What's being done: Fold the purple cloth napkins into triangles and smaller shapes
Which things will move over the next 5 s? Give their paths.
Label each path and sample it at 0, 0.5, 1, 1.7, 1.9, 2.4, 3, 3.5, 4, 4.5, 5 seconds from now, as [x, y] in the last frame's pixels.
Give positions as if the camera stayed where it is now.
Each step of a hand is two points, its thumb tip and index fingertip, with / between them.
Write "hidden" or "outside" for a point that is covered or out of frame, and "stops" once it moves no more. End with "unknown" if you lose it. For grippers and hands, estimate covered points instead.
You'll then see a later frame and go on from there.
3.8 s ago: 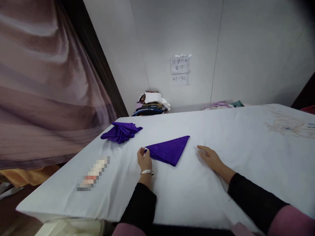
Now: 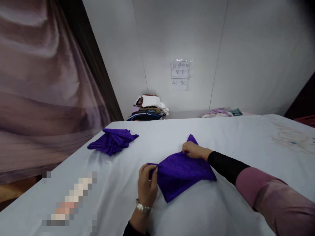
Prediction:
purple cloth napkin: [182, 172] [170, 154] [172, 110] [176, 161] [175, 165] [175, 165] [177, 166] [177, 167] [177, 167] [179, 165] [182, 162]
left hand: [156, 170]/[156, 168] [144, 128]/[145, 127] [126, 105]/[124, 94] [136, 198]/[144, 193] [134, 208]/[144, 205] [155, 180]/[154, 168] [154, 183]/[153, 169] [148, 181]/[147, 171] [131, 191]/[131, 185] [140, 173]/[140, 166] [142, 166]/[144, 164]
right hand: [188, 154]/[184, 155] [199, 132]/[199, 133] [228, 106]/[225, 105] [225, 186]/[221, 192] [228, 192]/[228, 199] [187, 162]/[182, 152] [196, 133]/[197, 133] [187, 150]/[183, 143] [200, 175]/[194, 165] [169, 220]/[161, 182] [169, 191]/[156, 178]

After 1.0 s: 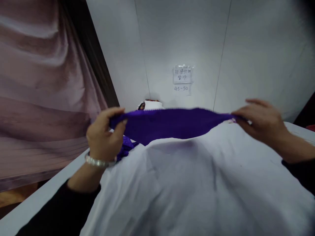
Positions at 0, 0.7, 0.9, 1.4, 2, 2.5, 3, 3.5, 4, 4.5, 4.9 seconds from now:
purple cloth napkin: [172, 123] [178, 175] [177, 179] [177, 178] [179, 178] [178, 179] [178, 179] [181, 178] [183, 176] [188, 191] [189, 185]
left hand: [123, 120]/[121, 108] [133, 217]/[142, 211] [130, 230]/[141, 226] [155, 195]/[154, 181] [154, 197]/[153, 182] [147, 195]/[147, 183] [129, 208]/[129, 199] [138, 190]/[139, 181] [140, 183]/[142, 179] [146, 206]/[151, 201] [174, 155]/[173, 159]
right hand: [234, 119]/[230, 117] [233, 209]/[228, 216] [237, 218]/[237, 226] [189, 176]/[184, 164] [199, 141]/[200, 141] [189, 161]/[186, 153] [204, 193]/[197, 179] outside/[160, 201] [169, 212]/[155, 196] outside [188, 180]/[185, 179]

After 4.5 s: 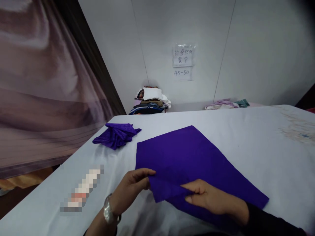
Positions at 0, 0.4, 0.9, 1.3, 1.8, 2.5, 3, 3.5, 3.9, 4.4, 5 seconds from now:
purple cloth napkin: [190, 167] [190, 163] [193, 155] [192, 153] [191, 153] [190, 153] [189, 152] [184, 153] [184, 148] stops
left hand: [152, 178]/[156, 175] [176, 137]/[175, 141] [170, 144]/[171, 139] [157, 141]/[156, 138] [154, 140]/[152, 139] [148, 139]/[147, 137] [146, 140]/[145, 142] [139, 150]/[138, 154] [158, 152]/[156, 145] [167, 159]/[166, 149] [167, 159]/[165, 149]
right hand: [186, 201]/[178, 205] [190, 158]/[187, 157] [197, 138]/[197, 138] [195, 130]/[194, 130] [195, 128]/[195, 127] [195, 129]/[194, 125] [195, 129]/[194, 126] [198, 137]/[196, 130] [183, 186]/[178, 164] [204, 186]/[200, 164] [257, 194]/[252, 174]

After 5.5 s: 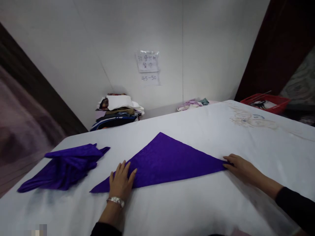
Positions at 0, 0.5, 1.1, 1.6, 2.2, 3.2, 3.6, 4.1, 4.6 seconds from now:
purple cloth napkin: [163, 161] [170, 160] [177, 158] stops
left hand: [134, 171]/[130, 163] [133, 176]/[130, 169] [115, 192]/[117, 196] [119, 202]/[117, 209] [151, 189]/[150, 176] [152, 189]/[148, 174] [169, 173]/[165, 160] stops
right hand: [224, 164]/[221, 159] [229, 149]/[231, 152] [189, 179]/[182, 164] [159, 203]/[153, 182] [133, 230]/[123, 208] [230, 151]/[228, 143] [182, 165]/[177, 151] [184, 141]/[184, 134] [163, 151]/[160, 142]

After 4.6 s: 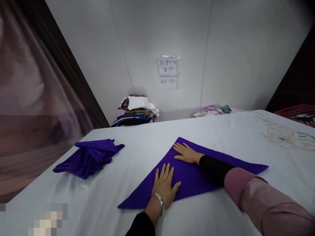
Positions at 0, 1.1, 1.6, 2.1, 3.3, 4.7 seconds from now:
left hand: [180, 182]/[174, 168] [179, 180]/[173, 166] [177, 179]/[172, 165] [176, 179]/[172, 165] [183, 185]/[175, 169] [179, 207]/[171, 183]
right hand: [174, 158]/[172, 148] [238, 154]/[238, 147] [197, 193]/[194, 168] [260, 156]/[264, 150] [237, 193]/[225, 170] [189, 203]/[184, 180]

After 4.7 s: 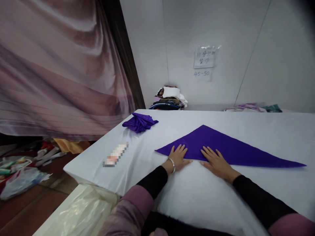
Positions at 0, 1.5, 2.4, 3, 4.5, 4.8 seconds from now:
left hand: [193, 161]/[190, 149] [199, 153]/[194, 143] unknown
right hand: [201, 163]/[200, 151] [200, 161]/[199, 149] [276, 148]/[276, 144] [228, 135]/[230, 130] [265, 148]/[267, 142] [227, 166]/[225, 151]

